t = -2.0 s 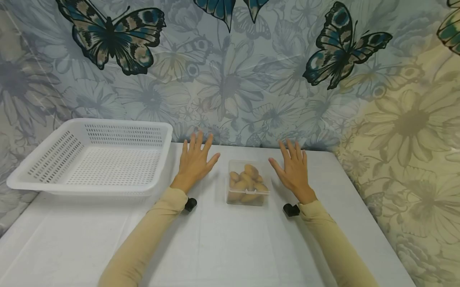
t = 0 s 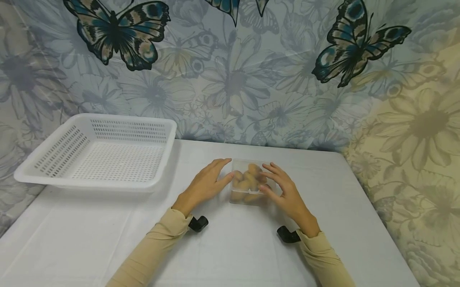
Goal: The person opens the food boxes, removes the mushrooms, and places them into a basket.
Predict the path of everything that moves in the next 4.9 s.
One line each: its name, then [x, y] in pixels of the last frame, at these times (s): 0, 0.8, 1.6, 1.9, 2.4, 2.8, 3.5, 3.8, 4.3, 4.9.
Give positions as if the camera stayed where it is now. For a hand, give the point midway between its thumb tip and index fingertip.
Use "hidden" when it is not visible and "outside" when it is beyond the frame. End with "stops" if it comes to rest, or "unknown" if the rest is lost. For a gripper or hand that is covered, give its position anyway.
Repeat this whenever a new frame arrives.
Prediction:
left hand: [239, 167] [252, 186] [257, 191] [257, 191] [257, 192] [257, 191] [259, 190] [259, 190] [260, 190] [257, 184]

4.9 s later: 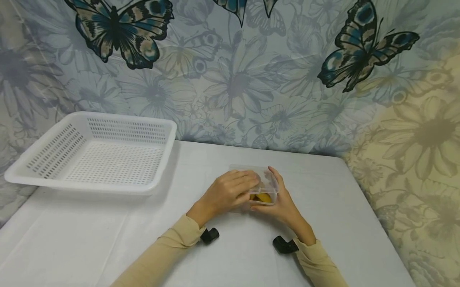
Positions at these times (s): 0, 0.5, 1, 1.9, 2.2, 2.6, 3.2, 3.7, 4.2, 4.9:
yellow mushroom: hidden hidden [245, 192] [245, 192] [245, 192] [245, 192] [245, 192] [246, 191] [246, 191] [238, 183]
left hand: [259, 189] [260, 192] [251, 183] [243, 171] [243, 173] [249, 176] [253, 183] [256, 189] [256, 189] [249, 175]

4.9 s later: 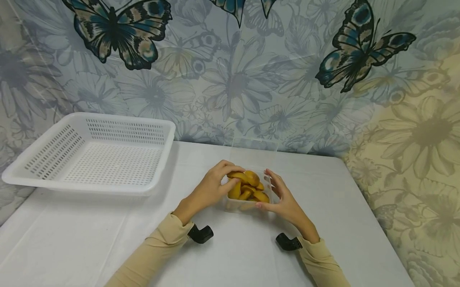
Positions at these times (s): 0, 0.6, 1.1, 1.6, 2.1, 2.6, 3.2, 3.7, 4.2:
yellow mushroom: [236, 183] [229, 183] [228, 182] [227, 174] [223, 171] [212, 166] [188, 164] [168, 161] [150, 160]
left hand: [247, 176] [237, 176] [235, 182] [232, 174] [228, 171] [216, 166] [190, 163] [170, 161] [152, 160]

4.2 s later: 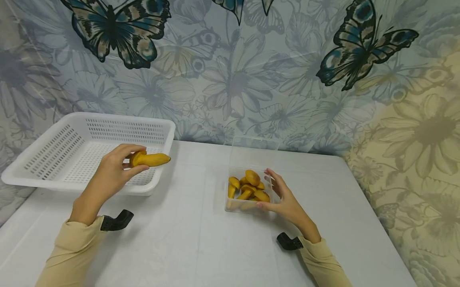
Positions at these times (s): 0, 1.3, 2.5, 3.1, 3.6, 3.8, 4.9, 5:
yellow mushroom: [150, 159] [136, 171] [135, 175] stops
left hand: [152, 160] [140, 169] [145, 164] [160, 162] [186, 165] [194, 165] [242, 173] [245, 173]

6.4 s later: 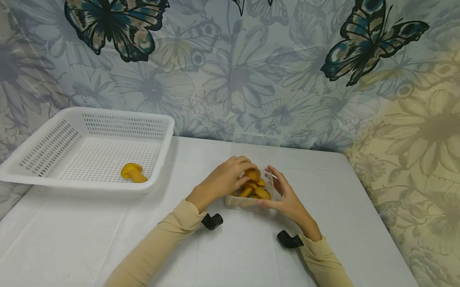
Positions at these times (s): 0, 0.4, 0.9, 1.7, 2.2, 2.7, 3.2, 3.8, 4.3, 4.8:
yellow mushroom: [252, 175] [246, 174] [245, 176] [234, 171] [234, 172] [214, 158] [179, 144] [142, 143] [135, 150] [139, 160]
left hand: [259, 174] [255, 175] [255, 179] [237, 170] [237, 170] [216, 157] [180, 144] [144, 142] [136, 149] [143, 156]

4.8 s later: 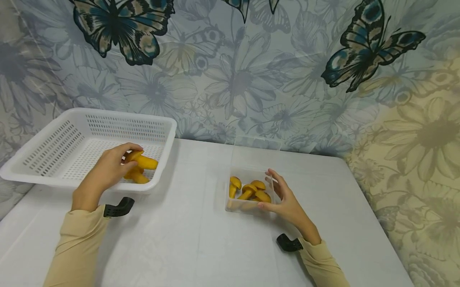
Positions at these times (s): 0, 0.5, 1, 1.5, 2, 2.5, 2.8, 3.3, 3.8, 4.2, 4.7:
yellow mushroom: [142, 161] [152, 165] stops
left hand: [145, 157] [147, 159] [152, 156] [171, 158] [198, 169] [220, 172] [237, 175] [259, 185] [268, 193] [271, 198] [264, 181]

